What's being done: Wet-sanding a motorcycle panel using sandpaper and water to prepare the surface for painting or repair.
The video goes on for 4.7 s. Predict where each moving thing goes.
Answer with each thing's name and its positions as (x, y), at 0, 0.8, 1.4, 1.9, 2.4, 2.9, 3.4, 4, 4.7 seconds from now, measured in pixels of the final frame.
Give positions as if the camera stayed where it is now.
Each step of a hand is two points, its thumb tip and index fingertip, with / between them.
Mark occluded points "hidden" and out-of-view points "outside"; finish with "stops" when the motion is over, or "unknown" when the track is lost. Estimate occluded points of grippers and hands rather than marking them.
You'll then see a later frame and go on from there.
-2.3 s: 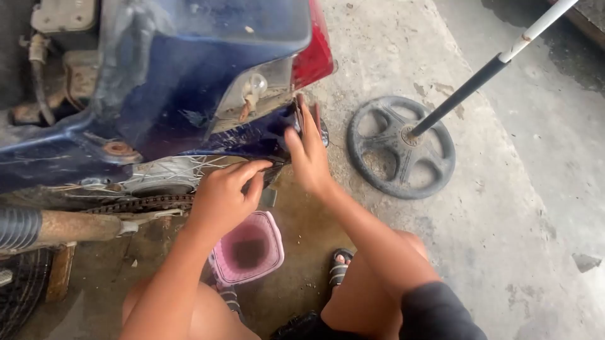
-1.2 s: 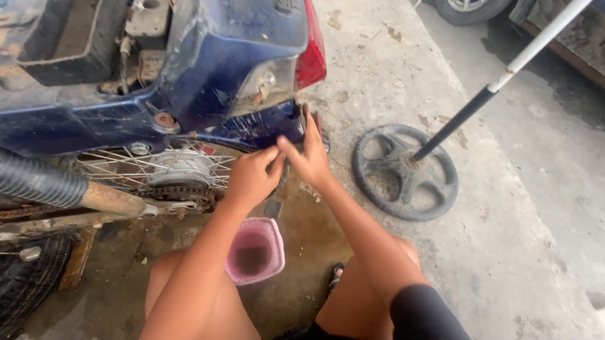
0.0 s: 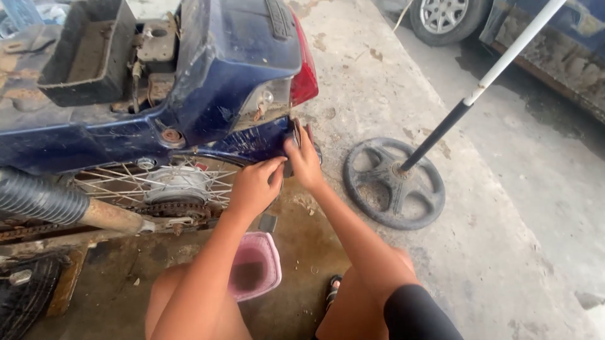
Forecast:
right hand: (287, 141)/(296, 118) (282, 169)/(300, 131) (284, 162)/(299, 130) (285, 154)/(300, 127) (276, 153)/(296, 121) (274, 165)/(299, 129) (280, 144)/(294, 115) (276, 151)/(295, 118) (276, 152)/(297, 119)

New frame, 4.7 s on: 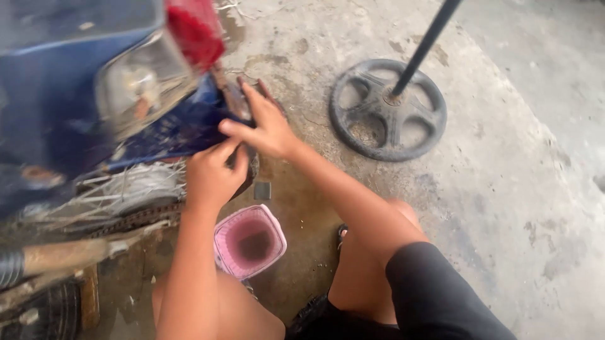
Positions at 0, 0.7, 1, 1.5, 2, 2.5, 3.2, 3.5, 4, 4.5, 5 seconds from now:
reddish-brown sanding pad: (257, 95) (285, 89) (294, 92) (288, 97) (273, 105) (272, 92) (290, 89) (298, 88) (302, 64) (276, 65) (278, 61)
dark gray sandpaper piece: hidden (247, 152) (252, 153) (260, 154) (255, 148) (244, 160) (241, 161) (240, 161) (245, 150) (232, 163) (230, 162)
left hand: (237, 148)/(243, 141) (238, 154)/(247, 149) (239, 153)/(246, 148) (248, 153)/(254, 147) (244, 152)/(250, 146) (233, 165)/(238, 159) (229, 166)/(236, 160) (228, 166)/(233, 160) (235, 153)/(235, 148) (218, 157)/(218, 156) (216, 158)/(215, 158)
right hand: (220, 134)/(239, 81) (269, 125)/(267, 78) (291, 109)/(274, 83) (288, 145)/(269, 92) (278, 156)/(255, 101) (263, 123)/(250, 90) (283, 154)/(272, 83) (281, 163)/(282, 80) (314, 49)/(301, 39) (298, 46)/(265, 41) (305, 39)/(259, 40)

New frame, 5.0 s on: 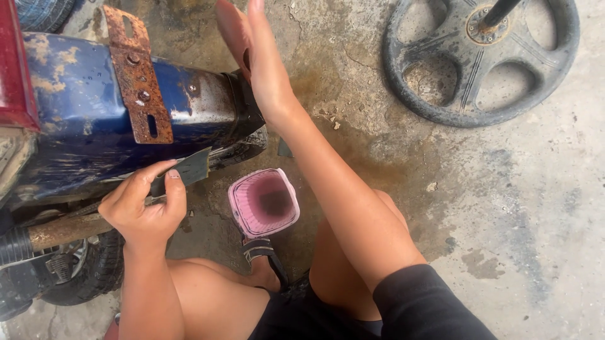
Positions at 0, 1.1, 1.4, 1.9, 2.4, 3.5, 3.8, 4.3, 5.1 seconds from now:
reddish-brown sanding pad: (233, 34) (199, 85) (200, 91) (190, 78) (201, 78) (208, 80) (205, 76) (209, 94) (203, 102)
dark gray sandpaper piece: (188, 169) (156, 183) (163, 177) (164, 178) (177, 168) (181, 166) (182, 165) (181, 158) (179, 157)
left hand: (167, 169)/(170, 164) (133, 183)/(139, 178) (145, 180)/(150, 176) (143, 178)/(148, 173) (157, 167)/(161, 163) (162, 158)/(166, 155) (165, 157)/(168, 156) (165, 153)/(173, 150) (164, 154)/(175, 148)
right hand: (255, 3)/outside (169, 181)/(180, 61) (178, 200)/(185, 80) (157, 172)/(177, 54) (160, 151)/(184, 61) (169, 144)/(185, 60) (166, 136)/(182, 54) (172, 166)/(191, 81) (171, 191)/(187, 86)

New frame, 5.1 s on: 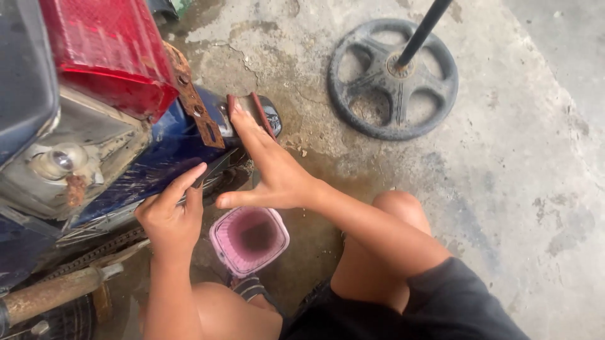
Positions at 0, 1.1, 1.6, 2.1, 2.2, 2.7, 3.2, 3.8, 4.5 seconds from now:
reddish-brown sanding pad: (248, 113) (242, 91) (255, 106) (254, 103) (253, 106) (249, 100) (233, 89) (236, 93) (327, 69)
dark gray sandpaper piece: (201, 178) (198, 179) (202, 178) (208, 174) (209, 171) (203, 173) (200, 177) (200, 178) (226, 180)
left hand: (183, 179)/(201, 169) (176, 184)/(194, 168) (170, 185)/(194, 168) (186, 171)/(197, 169) (179, 174)/(197, 168) (179, 175)/(202, 163) (198, 167)/(199, 169) (196, 169)/(202, 167) (210, 184)/(224, 176)
right hand: (220, 199)/(229, 103) (204, 161)/(220, 77) (218, 202)/(235, 99) (219, 209)/(236, 98) (221, 208)/(233, 104) (218, 191)/(230, 96) (204, 166)/(214, 81) (200, 159)/(214, 80) (329, 88)/(317, 52)

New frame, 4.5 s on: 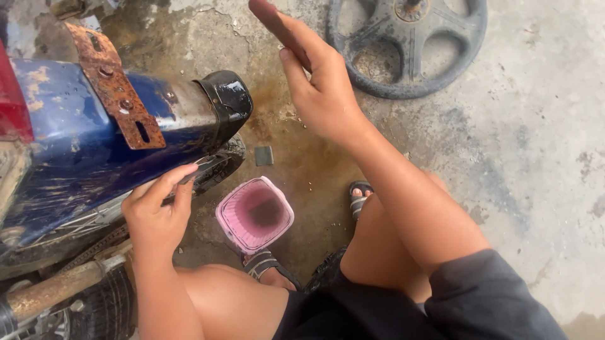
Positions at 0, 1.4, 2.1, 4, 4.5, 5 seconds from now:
reddish-brown sanding pad: (279, 30) (167, 80) (162, 75) (193, 122) (222, 112) (202, 109)
dark gray sandpaper piece: (196, 172) (198, 168) (195, 175) (243, 206) (123, 160) (163, 173)
left hand: (179, 178)/(192, 168) (179, 172)/(191, 166) (179, 190)/(190, 180) (240, 213)/(242, 208) (84, 171)/(89, 171) (140, 85)/(142, 75)
right hand: (287, 54)/(261, 9) (175, 110)/(150, 70) (164, 85)/(140, 57) (177, 102)/(198, 117) (180, 156)/(193, 90) (171, 207)/(141, 99)

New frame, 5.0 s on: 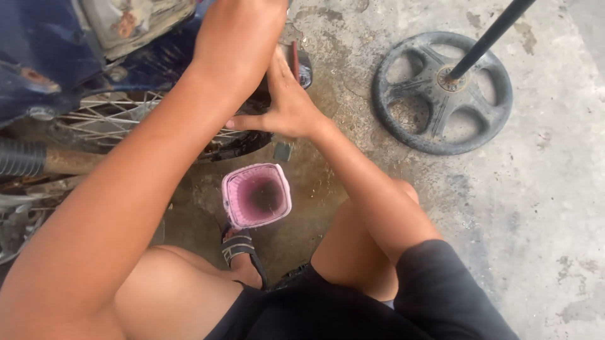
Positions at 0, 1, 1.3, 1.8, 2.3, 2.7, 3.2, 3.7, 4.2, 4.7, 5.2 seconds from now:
reddish-brown sanding pad: (289, 59) (279, 48) (287, 61) (285, 49) (288, 60) (287, 57) (283, 63) (288, 57) (282, 48) stops
dark gray sandpaper piece: (243, 88) (249, 132) (253, 134) (260, 144) (266, 145) (258, 142) (258, 144) (258, 149) (261, 155) stops
left hand: (265, 18)/(275, 9) (229, 127)/(242, 125) (236, 128)/(251, 126) (243, 137)/(258, 137) (250, 138)/(263, 136) (242, 135)/(256, 134) (241, 139)/(256, 138) (240, 143)/(257, 143) (242, 150)/(260, 149) stops
right hand: (228, 123)/(251, 35) (259, 118)/(266, 30) (262, 122)/(271, 42) (272, 104)/(268, 35) (263, 125)/(272, 45) (268, 109)/(272, 40) (290, 77)/(269, 51) (276, 81)/(275, 59) (235, 111)/(267, 36) (236, 109)/(270, 35) (233, 106)/(271, 36)

